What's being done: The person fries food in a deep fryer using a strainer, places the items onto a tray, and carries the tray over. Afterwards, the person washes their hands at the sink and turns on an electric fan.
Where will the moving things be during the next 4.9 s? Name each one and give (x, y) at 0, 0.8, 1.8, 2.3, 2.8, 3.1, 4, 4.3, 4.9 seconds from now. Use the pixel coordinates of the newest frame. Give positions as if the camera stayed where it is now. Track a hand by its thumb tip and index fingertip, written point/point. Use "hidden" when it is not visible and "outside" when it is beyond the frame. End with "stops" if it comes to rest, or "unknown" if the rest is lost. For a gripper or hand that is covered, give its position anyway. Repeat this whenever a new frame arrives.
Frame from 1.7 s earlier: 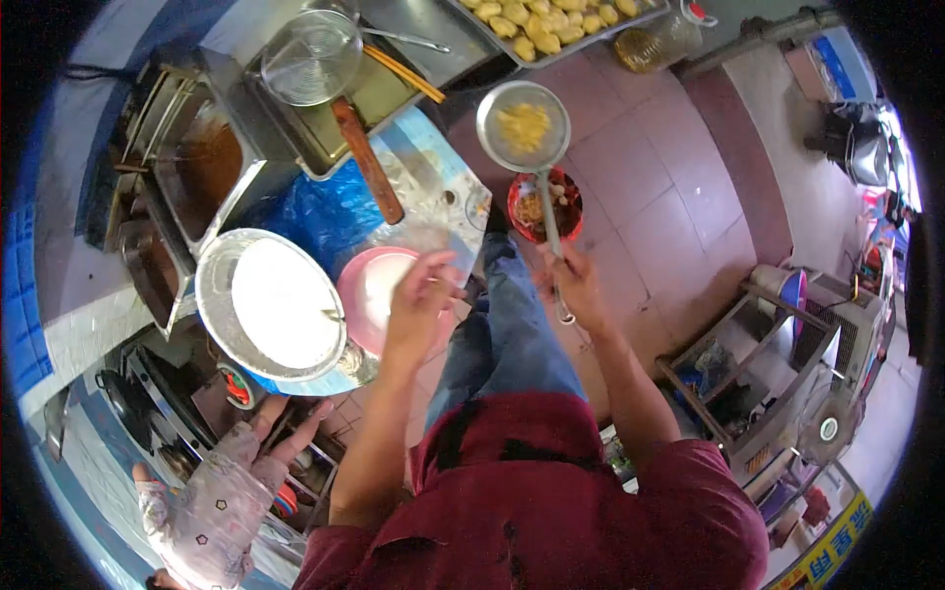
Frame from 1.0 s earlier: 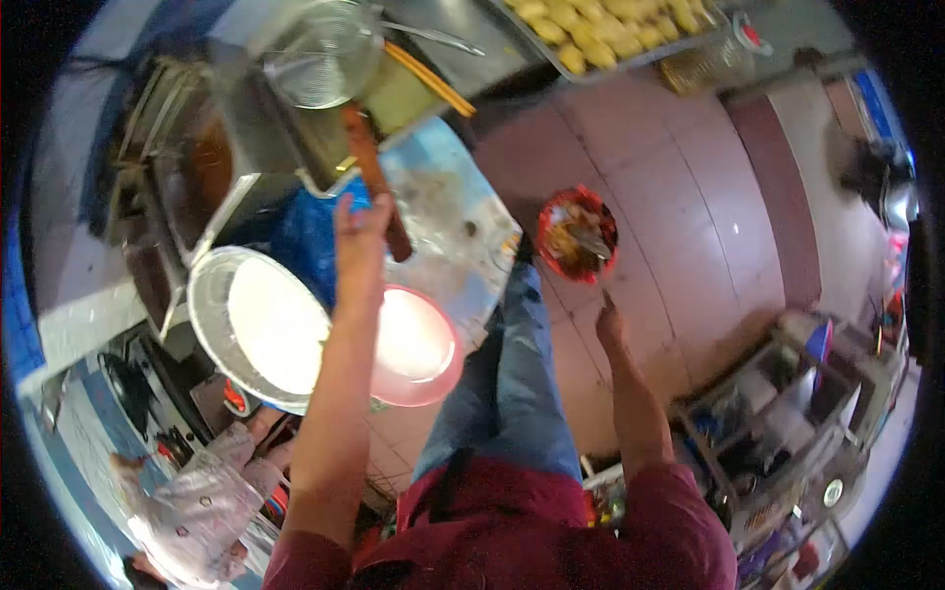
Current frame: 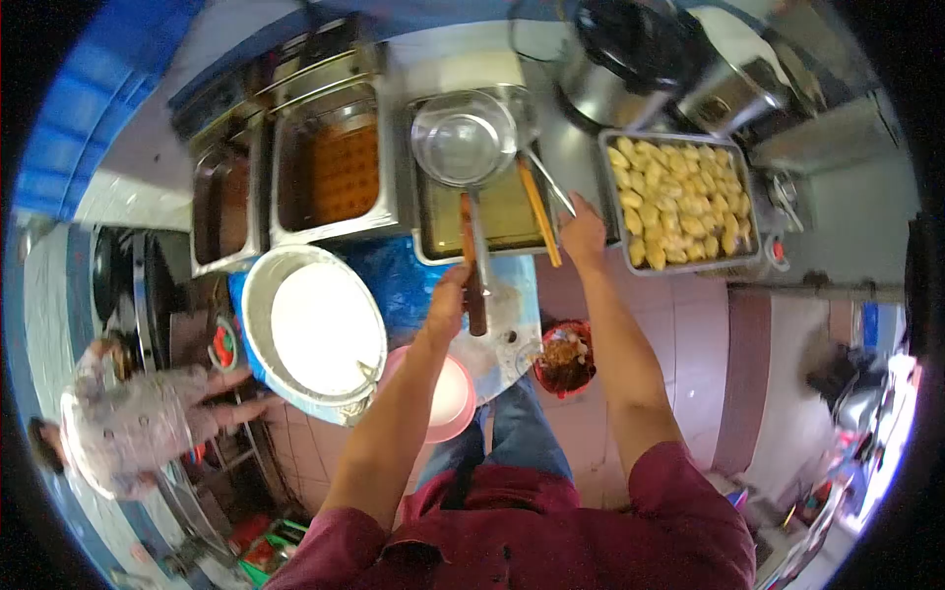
small skimmer with thin steel handle: (532, 155) (499, 160) hidden hidden hidden hidden hidden hidden hidden
metal tray of fried food: (681, 202) (681, 202) (681, 202) (681, 202) (681, 202) (692, 203) (730, 217) (759, 232) (746, 216)
left hand: (465, 265)/(475, 267) (434, 322)/(434, 309) (561, 436)/(565, 424) (619, 360)/(616, 355) (602, 191)/(590, 196) (604, 172)/(597, 176) (640, 146)/(633, 140) (679, 126)/(676, 124) (679, 130)/(679, 133)
right hand: (568, 212)/(577, 194) (570, 289)/(581, 275) (619, 480)/(617, 479) (696, 483)/(689, 482) (770, 282)/(767, 280) (742, 204)/(737, 205) (751, 254)/(748, 252) (777, 304)/(774, 304) (766, 298)/(764, 302)

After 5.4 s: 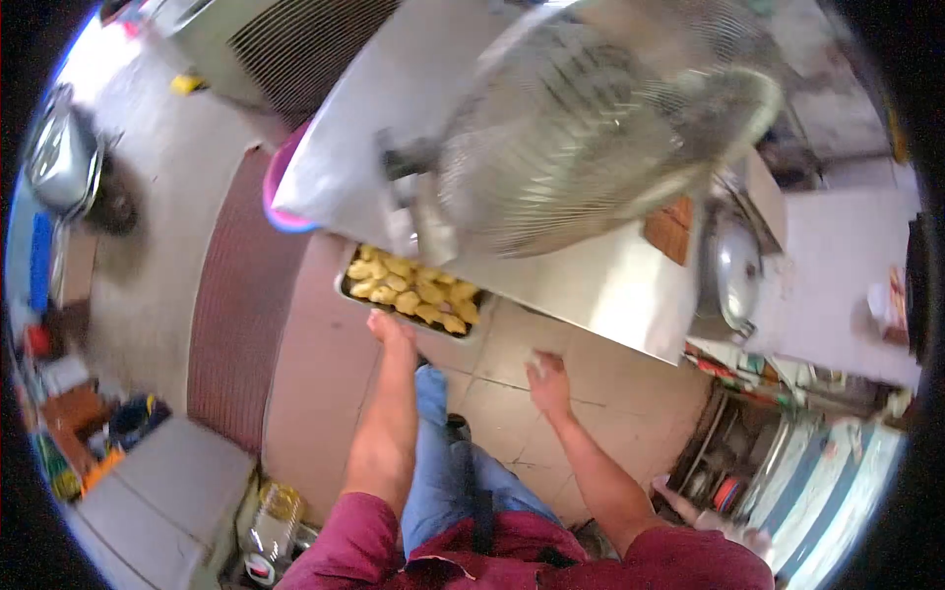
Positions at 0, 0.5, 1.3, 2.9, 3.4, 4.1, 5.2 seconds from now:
metal tray of fried food: (418, 286) (477, 334) (591, 421) hidden hidden hidden hidden
left hand: (374, 305)/(380, 300) (410, 369)/(410, 354) (602, 456)/(598, 457) (768, 418)/(767, 421) (778, 424)/(779, 424) (812, 448)/(811, 443) (808, 454)/(803, 458)
right hand: (531, 368)/(538, 352) (581, 519)/(588, 510) (669, 535)/(663, 531) (870, 399)/(865, 399) (868, 383)/(864, 382) (805, 459)/(804, 458) (810, 457)/(806, 457)

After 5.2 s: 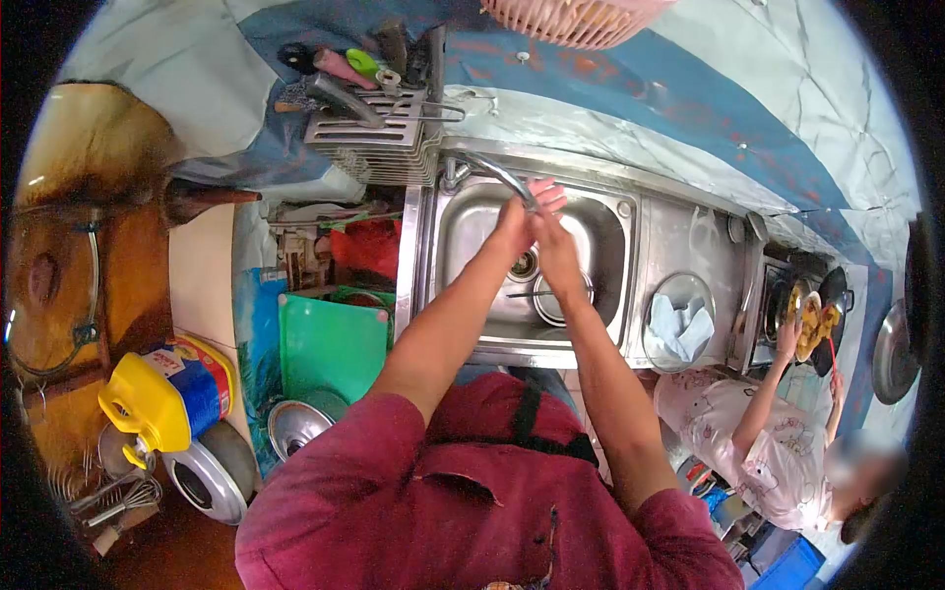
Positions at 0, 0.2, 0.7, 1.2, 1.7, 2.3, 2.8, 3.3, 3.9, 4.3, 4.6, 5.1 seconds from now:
left hand: (531, 180)/(547, 178) (548, 201)/(563, 207) (539, 223)/(556, 224) (546, 239)/(562, 245) (553, 251)/(572, 267) (549, 279)/(547, 255) (552, 278)/(554, 259) (572, 285)/(548, 267) (528, 221)/(548, 232) (509, 187)/(534, 194) (540, 184)/(548, 189) (526, 182)/(543, 187)
right hand: (537, 220)/(541, 208) (560, 199)/(563, 188) (542, 217)/(528, 215) (547, 219)/(541, 222) (518, 295)/(520, 307) (506, 259)/(521, 233) (517, 266)/(525, 246) (519, 248)/(521, 244) (522, 225)/(516, 226) (519, 170)/(508, 168) (546, 179)/(541, 176) (525, 188)/(528, 172)

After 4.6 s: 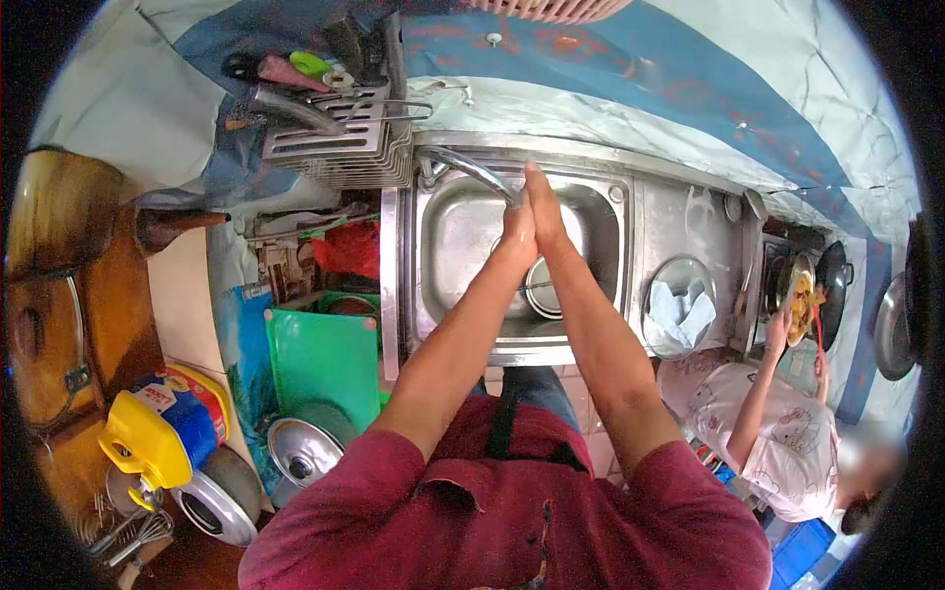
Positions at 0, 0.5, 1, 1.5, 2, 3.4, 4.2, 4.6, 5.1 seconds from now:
left hand: (524, 176)/(534, 180) (509, 175)/(528, 178) (525, 208)/(544, 216) (519, 155)/(538, 153) (485, 167)/(510, 155) (491, 179)/(494, 172) (491, 180)/(508, 183) (533, 154)/(544, 158) (501, 172)/(525, 161)
right hand: (530, 170)/(525, 166) (508, 182)/(511, 163) (507, 158)/(499, 172) (531, 187)/(520, 189) (503, 190)/(510, 188) (493, 184)/(501, 170) (500, 188)/(500, 189) (500, 223)/(523, 213) (524, 178)/(526, 177)

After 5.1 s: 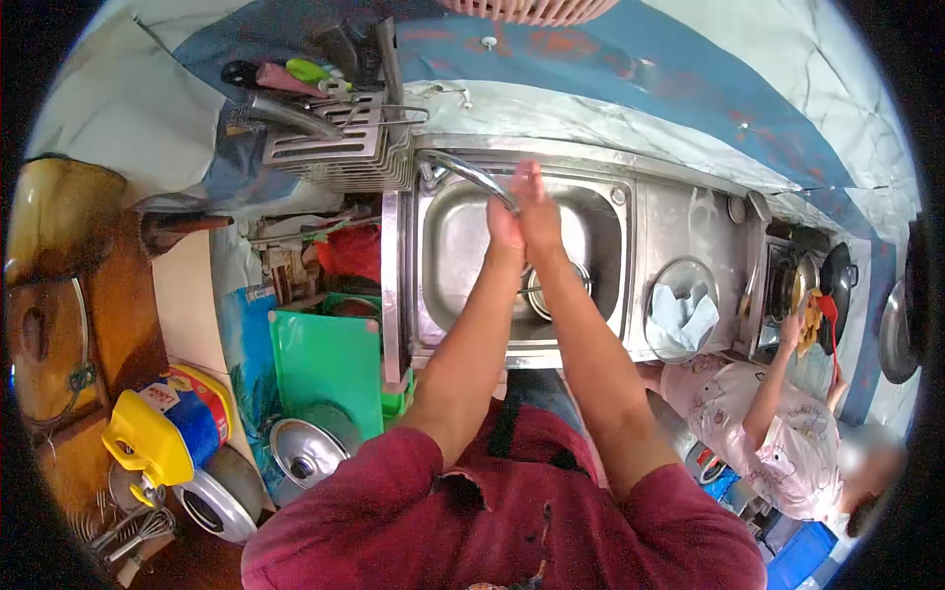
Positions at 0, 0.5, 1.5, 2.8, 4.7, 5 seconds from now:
left hand: (501, 175)/(525, 164) (521, 207)/(536, 206) (486, 192)/(516, 183) (495, 173)/(513, 176) (495, 221)/(486, 195) (563, 330)/(552, 327)
right hand: (524, 180)/(527, 179) (500, 182)/(496, 187) (501, 162)/(504, 185) (495, 173)/(498, 191) (542, 298)/(546, 293) (579, 453)/(577, 448)

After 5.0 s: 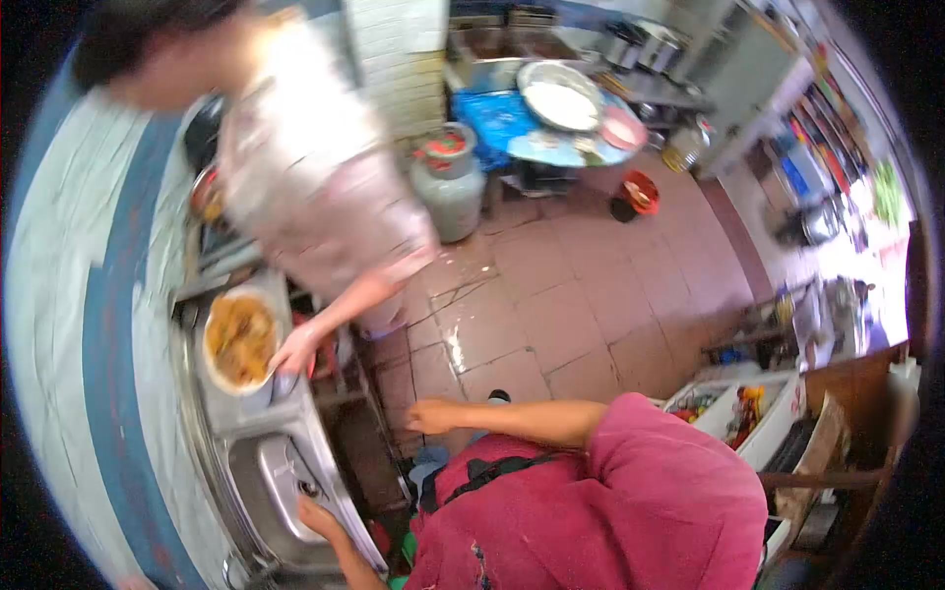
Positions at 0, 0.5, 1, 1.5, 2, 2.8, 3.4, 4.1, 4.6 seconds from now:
left hand: (302, 498)/(311, 499) (643, 276)/(636, 270) (612, 261)/(605, 264) (725, 213)/(720, 214) (735, 209)/(732, 209) (843, 271)/(839, 276) (843, 317)/(839, 320) (842, 318)/(838, 320) (838, 298)/(833, 303)
right hand: (409, 429)/(414, 422) (698, 292)/(685, 289) (682, 371)/(679, 371) (776, 299)/(771, 302) (783, 280)/(782, 286) (765, 283)/(761, 285) (780, 283)/(778, 281) stops

